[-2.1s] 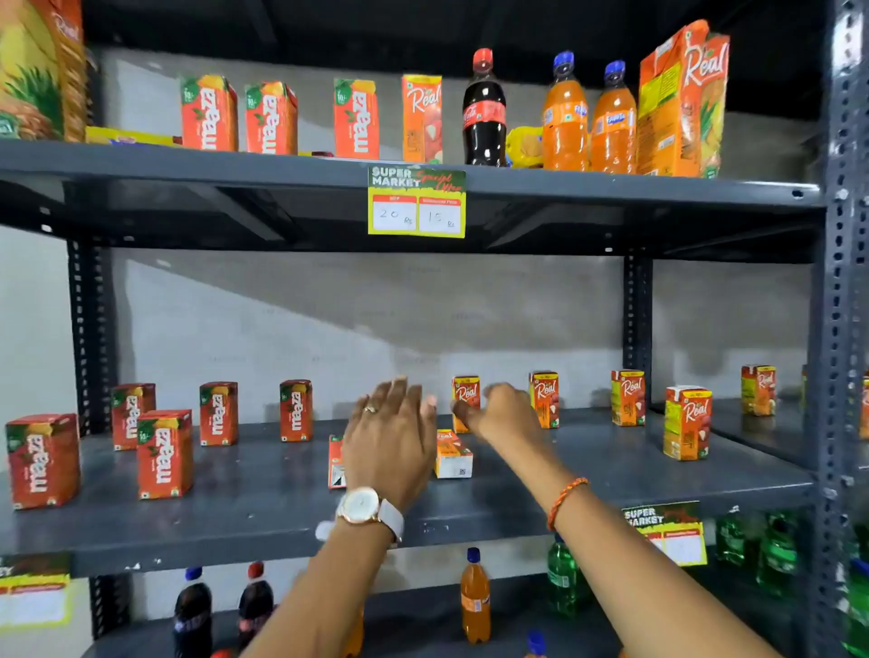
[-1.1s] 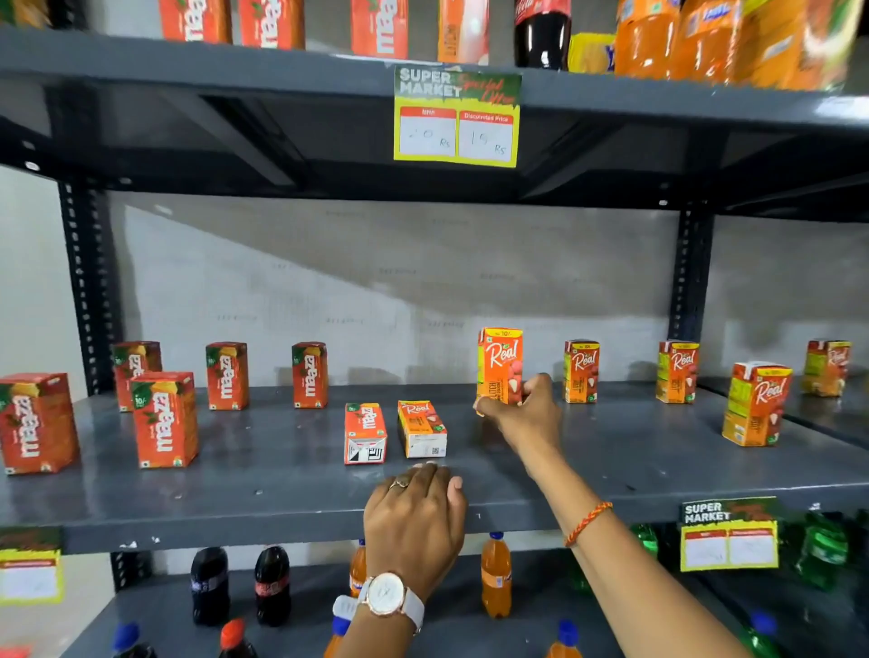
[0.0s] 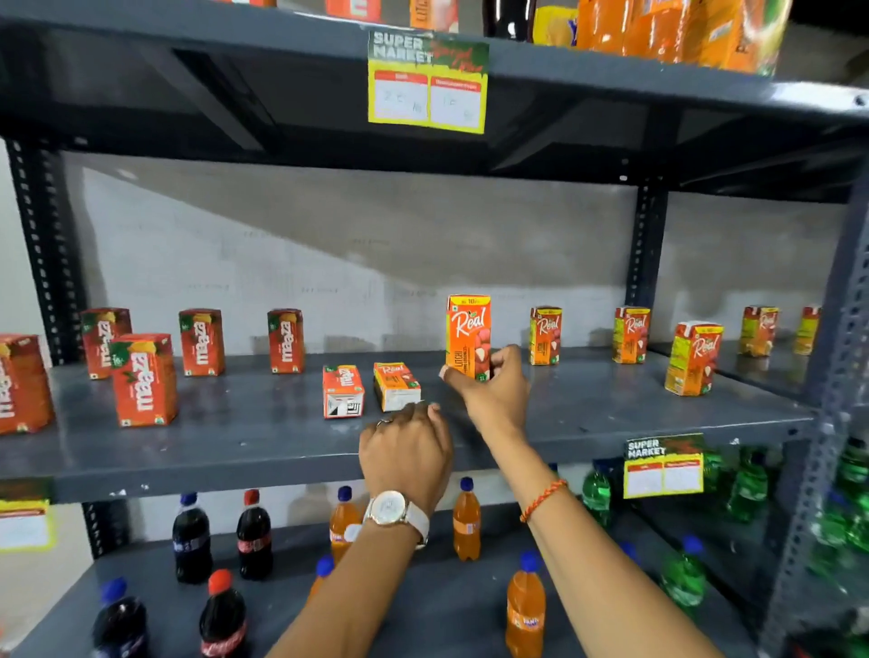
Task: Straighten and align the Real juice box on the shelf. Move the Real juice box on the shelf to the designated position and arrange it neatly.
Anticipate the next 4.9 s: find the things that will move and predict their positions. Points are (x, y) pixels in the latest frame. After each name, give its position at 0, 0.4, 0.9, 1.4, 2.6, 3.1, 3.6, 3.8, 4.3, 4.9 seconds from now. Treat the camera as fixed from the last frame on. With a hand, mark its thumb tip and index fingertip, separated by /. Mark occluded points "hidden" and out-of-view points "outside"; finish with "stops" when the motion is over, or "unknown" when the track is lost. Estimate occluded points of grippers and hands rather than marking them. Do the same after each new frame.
orange Real litchi juice box: (468, 338) (580, 331) (603, 355) stops
orange Real litchi juice box: (396, 385) (396, 385) (396, 385) (396, 385) (390, 361) (405, 334) (447, 343) (511, 350) (496, 358) (494, 360)
left hand: (428, 409)/(427, 443) (553, 402)/(553, 433) (575, 409)/(574, 436) (574, 412)/(569, 435) (319, 430)/(322, 453) (321, 430)/(323, 446) (386, 426)/(385, 450) (493, 426)/(485, 440) (504, 427)/(490, 428) (505, 428)/(490, 432)
right hand: (442, 367)/(481, 363) (552, 364)/(576, 342) (588, 388)/(598, 371) (582, 389)/(597, 373) (376, 371)/(394, 386) (364, 362)/(405, 336) (411, 373)/(446, 351) (486, 380)/(512, 359) (482, 383)/(508, 360) (476, 391)/(508, 360)

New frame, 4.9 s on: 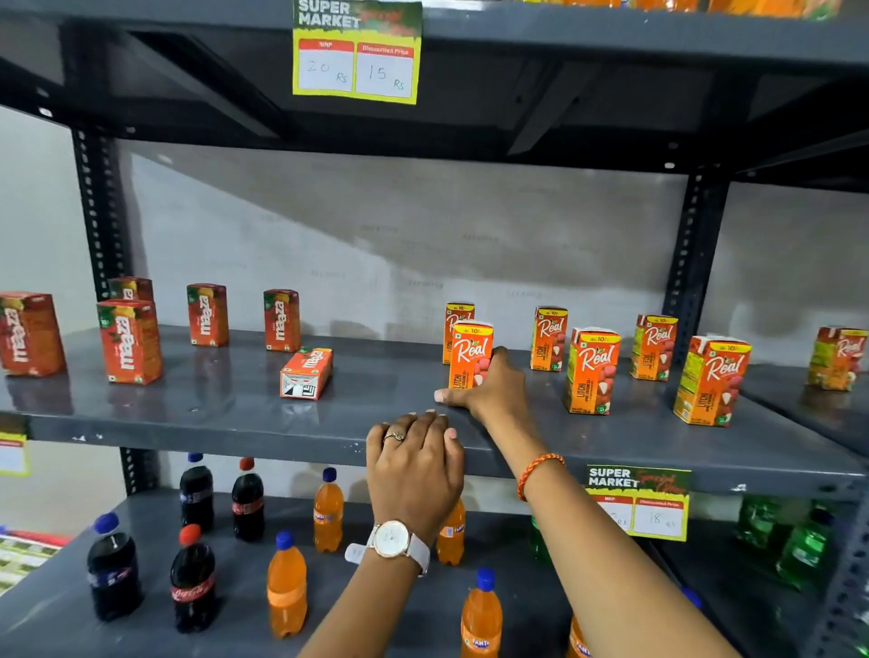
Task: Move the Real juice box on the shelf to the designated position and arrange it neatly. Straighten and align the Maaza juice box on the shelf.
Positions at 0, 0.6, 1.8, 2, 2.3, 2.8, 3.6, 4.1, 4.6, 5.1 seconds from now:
red Maaza juice box: (307, 373) (307, 373) (313, 311) (310, 313) (298, 330) (239, 341) stops
red Maaza juice box: (129, 341) (129, 341) (129, 341) (129, 341) (129, 341) (129, 341) (129, 341) (139, 339) (152, 341) (132, 340)
left hand: (448, 431)/(441, 433) (188, 386)/(202, 409) (189, 401)/(205, 415) (189, 401)/(206, 416) (181, 400)/(197, 415) (108, 396)/(130, 406) (65, 365)/(96, 365) (48, 352)/outside (46, 357)/(11, 348) (36, 347)/outside
right hand: (434, 388)/(482, 360) (270, 335)/(309, 368) (276, 327)/(318, 324) (273, 327)/(316, 326) (258, 349)/(308, 329) (199, 360)/(250, 335) (87, 358)/(106, 341) (69, 361)/(138, 350) (93, 365)/(146, 350) (77, 359)/(138, 341)

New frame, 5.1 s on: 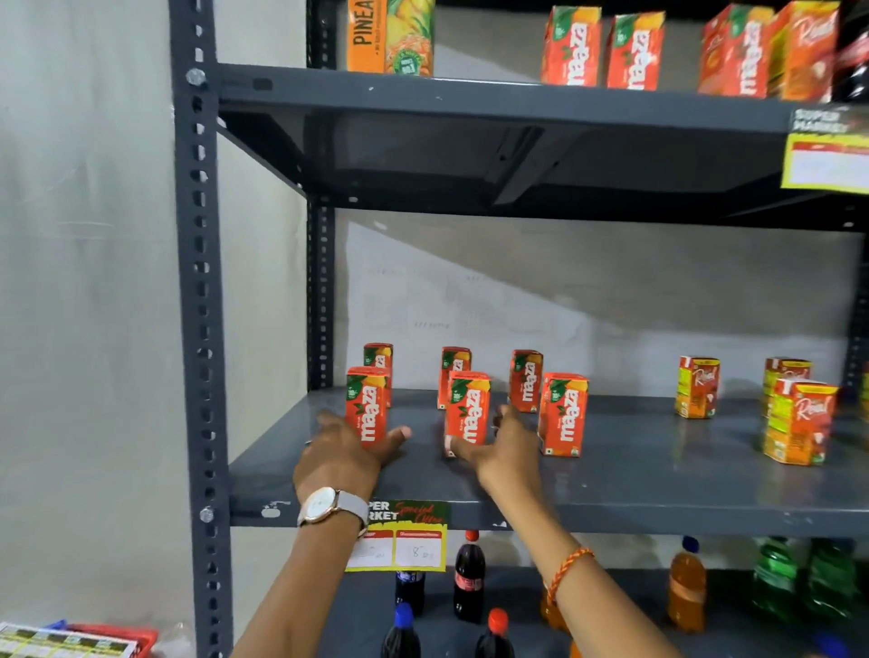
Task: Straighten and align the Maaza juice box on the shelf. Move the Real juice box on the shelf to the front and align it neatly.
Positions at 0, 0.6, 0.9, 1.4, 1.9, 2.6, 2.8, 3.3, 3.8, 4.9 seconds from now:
left hand: (408, 426)/(335, 422) (496, 438)/(428, 424) (492, 438)/(437, 430) (492, 437)/(437, 430) (618, 407)/(577, 377) (809, 448)/(747, 414) (813, 452)/(773, 424) (809, 449)/(771, 424) (868, 432)/(801, 377) outside
right hand: (446, 437)/(481, 414) (528, 439)/(557, 427) (531, 438)/(558, 426) (529, 438)/(557, 431) (777, 425)/(775, 436) outside outside outside outside outside

